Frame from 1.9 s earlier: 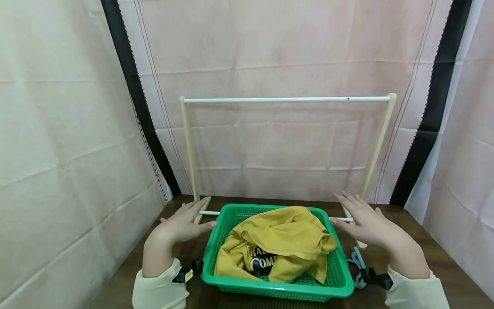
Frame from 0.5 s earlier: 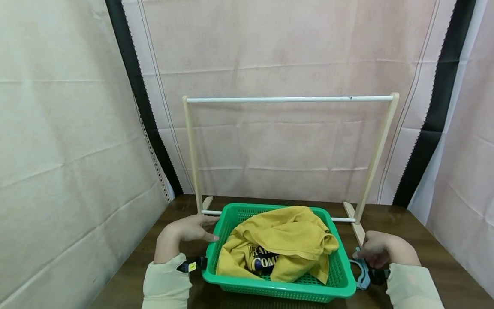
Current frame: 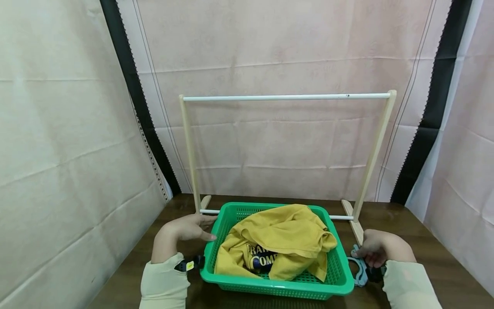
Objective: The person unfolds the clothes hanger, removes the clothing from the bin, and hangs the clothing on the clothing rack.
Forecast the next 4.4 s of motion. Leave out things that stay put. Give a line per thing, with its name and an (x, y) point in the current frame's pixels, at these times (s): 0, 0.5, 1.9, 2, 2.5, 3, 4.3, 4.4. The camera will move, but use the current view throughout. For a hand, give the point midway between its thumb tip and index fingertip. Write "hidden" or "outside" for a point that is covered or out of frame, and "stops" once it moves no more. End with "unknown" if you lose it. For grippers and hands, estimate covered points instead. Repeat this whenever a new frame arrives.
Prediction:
light blue folding clothes hanger: (361, 276) (362, 277) (361, 258) (361, 257) (357, 240) (343, 225) (291, 218) (288, 219)
right hand: (357, 255) (355, 256) (360, 242) (360, 240) (359, 223) (349, 210) (302, 201) (299, 201)

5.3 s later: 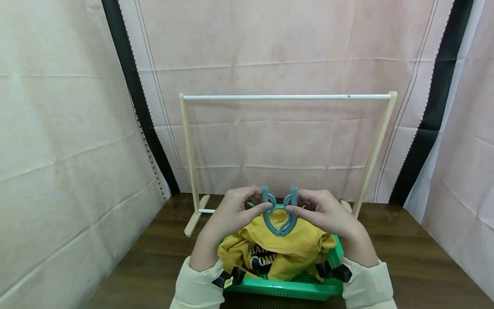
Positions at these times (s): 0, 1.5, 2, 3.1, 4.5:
left hand: (268, 205) (261, 204) (260, 203) (260, 203) (258, 199)
right hand: (289, 210) (294, 210) (297, 209) (306, 221) (291, 235)

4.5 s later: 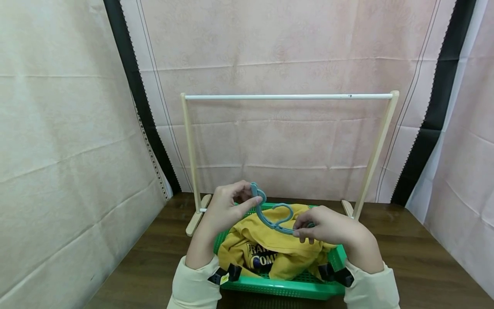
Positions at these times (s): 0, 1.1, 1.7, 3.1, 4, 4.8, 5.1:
light blue folding clothes hanger: (275, 226) (281, 221) (281, 221) (288, 210) (286, 207) (287, 207) (293, 208)
left hand: (259, 199) (251, 190) (251, 195) (258, 214) (260, 221) (262, 226) (266, 227)
right hand: (292, 235) (298, 230) (298, 231) (306, 220) (304, 218) (299, 221) (294, 216)

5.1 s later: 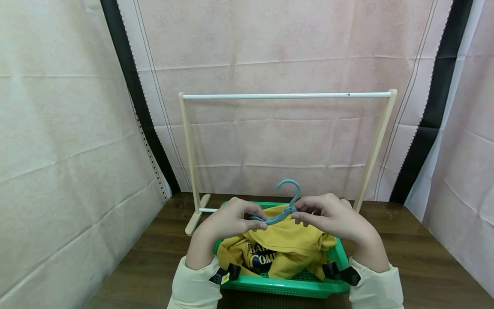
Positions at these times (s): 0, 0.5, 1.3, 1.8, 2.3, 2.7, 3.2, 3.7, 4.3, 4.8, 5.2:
left hand: (265, 226) (263, 223) (258, 220) (256, 218) (255, 216) (254, 209) (253, 205) (249, 201) (245, 203) (242, 191) (247, 189)
right hand: (292, 215) (295, 214) (293, 214) (295, 213) (294, 213) (296, 213) (297, 212) (298, 212) (299, 211) stops

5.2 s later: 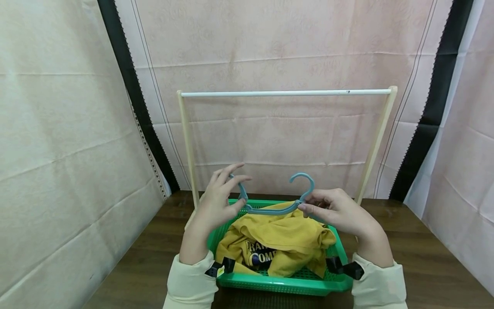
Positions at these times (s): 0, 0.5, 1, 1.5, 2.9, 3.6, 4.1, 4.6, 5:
light blue folding clothes hanger: (299, 203) (301, 201) (302, 200) (297, 198) (301, 195) (287, 200) (277, 204) (270, 201) (267, 199)
left hand: (247, 187) (247, 198) (247, 201) (248, 196) (250, 201) (273, 211) (273, 215) (265, 212) (262, 210)
right hand: (301, 209) (302, 207) (304, 206) (298, 205) (303, 201) (288, 207) (280, 211) (287, 212) (291, 213)

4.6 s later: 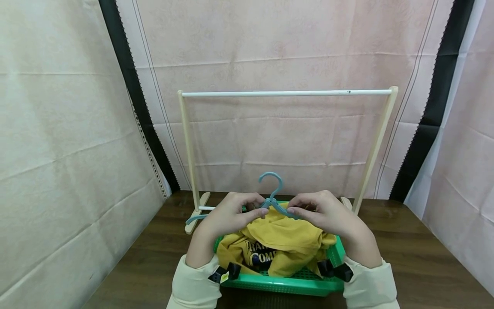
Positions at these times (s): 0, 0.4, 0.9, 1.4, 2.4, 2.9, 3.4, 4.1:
light blue folding clothes hanger: (270, 201) (267, 199) (267, 200) (265, 198) (258, 195) (256, 193) (259, 197) (265, 202)
left hand: (266, 212) (263, 210) (263, 210) (262, 208) (255, 206) (253, 203) (255, 205) (262, 209)
right hand: (288, 212) (292, 213) (292, 215) (295, 210) (313, 195) (325, 195) (320, 197) (301, 202)

